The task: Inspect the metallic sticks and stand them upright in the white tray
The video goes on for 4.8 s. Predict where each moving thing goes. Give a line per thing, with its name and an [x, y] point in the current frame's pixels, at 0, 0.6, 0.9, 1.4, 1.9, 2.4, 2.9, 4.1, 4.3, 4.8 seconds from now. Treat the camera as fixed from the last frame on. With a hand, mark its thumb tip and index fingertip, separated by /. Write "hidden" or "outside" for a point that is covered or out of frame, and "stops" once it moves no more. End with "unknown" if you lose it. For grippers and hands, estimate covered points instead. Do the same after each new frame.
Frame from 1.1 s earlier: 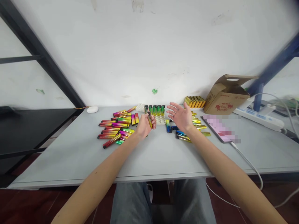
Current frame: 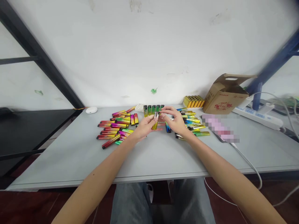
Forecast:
silver-gold metallic lighter: [156, 121] [157, 116] [153, 113] [147, 112] [149, 111] stops
silver-gold metallic lighter: hidden hidden hidden hidden hidden hidden [176, 119] [176, 113] [175, 113] [170, 115]
left hand: [160, 117]/[163, 117] [158, 117]/[158, 115] [143, 107]/[144, 109] [142, 112]/[144, 111] [141, 112]/[144, 111] [145, 115]/[148, 115] [159, 134]/[160, 126] [162, 132]/[163, 125] [161, 131]/[162, 124] [160, 122]/[162, 123]
right hand: [163, 114]/[159, 113] [159, 115]/[158, 113] [155, 112]/[153, 110] [151, 113]/[149, 111] [154, 113]/[150, 108] [168, 105]/[167, 99] [173, 120]/[173, 120] [174, 106]/[167, 107] [176, 103]/[166, 108] [169, 110]/[163, 108]

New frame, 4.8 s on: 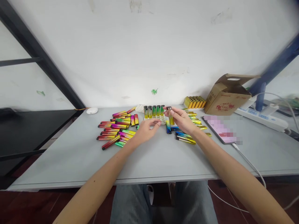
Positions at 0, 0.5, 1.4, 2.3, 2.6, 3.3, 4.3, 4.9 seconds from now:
silver-gold metallic lighter: [171, 116] [160, 124] [150, 123] [149, 125] [150, 124] [153, 123] [160, 122] [158, 113]
left hand: [161, 123]/[162, 123] [165, 125]/[164, 130] [149, 111]/[151, 123] [149, 115]/[151, 123] [151, 115]/[152, 124] [154, 117]/[157, 120] [166, 128]/[167, 126] [150, 115]/[150, 116]
right hand: [170, 111]/[164, 109] [167, 116]/[160, 111] [183, 102]/[171, 107] [182, 102]/[170, 108] [182, 102]/[170, 108] [181, 103]/[170, 109] [163, 122]/[161, 119] [159, 110]/[159, 106]

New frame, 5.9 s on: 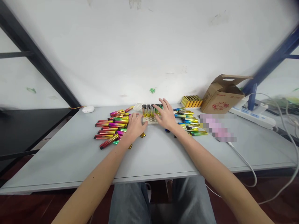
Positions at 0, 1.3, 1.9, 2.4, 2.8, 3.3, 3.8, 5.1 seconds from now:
silver-gold metallic lighter: hidden hidden [182, 112] [179, 104] [166, 109] [162, 114] [155, 117] [151, 121]
left hand: [146, 121]/[144, 117] [145, 121]/[147, 120] [147, 121]/[147, 120] [147, 122]/[148, 119] [150, 118]/[152, 117] [162, 123]/[162, 123] [162, 120]/[161, 120] [149, 110]/[155, 119]
right hand: [156, 113]/[153, 105] [183, 112]/[180, 109] [179, 112]/[179, 110] [184, 99]/[181, 100] [166, 107]/[163, 105] [161, 111]/[156, 110] [163, 107]/[157, 107] [181, 98]/[167, 102]

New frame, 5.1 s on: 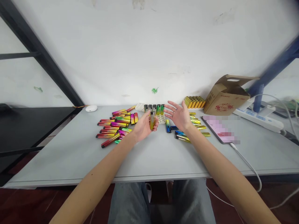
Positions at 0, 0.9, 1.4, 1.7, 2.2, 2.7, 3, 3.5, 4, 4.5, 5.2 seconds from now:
silver-gold metallic lighter: [152, 121] [152, 123] [153, 123] [152, 123] [153, 124] [156, 123] [158, 122] [156, 119] [157, 115] [159, 112] [158, 111]
left hand: [151, 110]/[156, 119] [153, 117]/[154, 122] [154, 117]/[154, 122] [153, 117]/[155, 121] [152, 115]/[155, 122] [159, 116]/[158, 120] [162, 120]/[164, 121] [161, 119]/[163, 118] [161, 119]/[161, 117] [154, 120]/[155, 120] [158, 128]/[159, 125]
right hand: [183, 99]/[168, 102] [184, 99]/[168, 102] [184, 99]/[169, 102] [184, 98]/[169, 102] [184, 98]/[170, 101] [179, 100]/[167, 103] [172, 104]/[163, 106] [161, 114]/[158, 112] [160, 114]/[159, 110] [162, 111]/[162, 109] [162, 115]/[159, 105]

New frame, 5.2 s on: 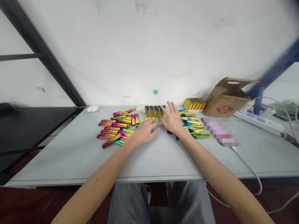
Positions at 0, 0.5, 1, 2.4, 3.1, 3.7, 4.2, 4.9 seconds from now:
silver-gold metallic lighter: hidden hidden hidden [175, 115] [187, 109] [169, 119] [156, 118] [152, 123]
left hand: [159, 129]/[160, 126] [158, 130]/[159, 127] [158, 130]/[159, 128] [158, 130]/[158, 127] [157, 130]/[158, 127] [167, 127]/[168, 123] [159, 119]/[158, 117] [153, 113]/[155, 123]
right hand: [163, 117]/[160, 107] [182, 108]/[179, 105] [178, 115]/[174, 114] [174, 117]/[174, 116] [180, 101]/[178, 103] [167, 112]/[156, 112] [184, 102]/[165, 102] [186, 101]/[170, 104]

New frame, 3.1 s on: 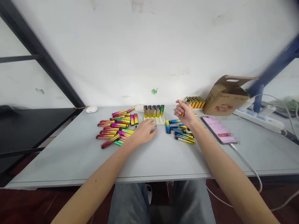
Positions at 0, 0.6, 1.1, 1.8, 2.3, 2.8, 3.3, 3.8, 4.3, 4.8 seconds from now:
silver-gold metallic lighter: [185, 108] [168, 118] [155, 118] [151, 123] [152, 125] [152, 125] [152, 125] [153, 125] [154, 125] [157, 124]
left hand: [156, 130]/[157, 127] [166, 126]/[167, 123] [157, 119]/[156, 116] [151, 112]/[153, 123] [153, 118]/[154, 123] [153, 119]/[154, 122] [154, 118]/[155, 122] [154, 117]/[155, 122] [154, 117]/[157, 122] [160, 118]/[158, 122]
right hand: [178, 100]/[177, 102] [165, 112]/[154, 112] [182, 101]/[164, 102] [184, 100]/[168, 103] [184, 100]/[169, 103] [185, 100]/[169, 103] [185, 100]/[169, 103] [186, 100]/[169, 103] [184, 100]/[169, 103] [170, 105]/[164, 107]

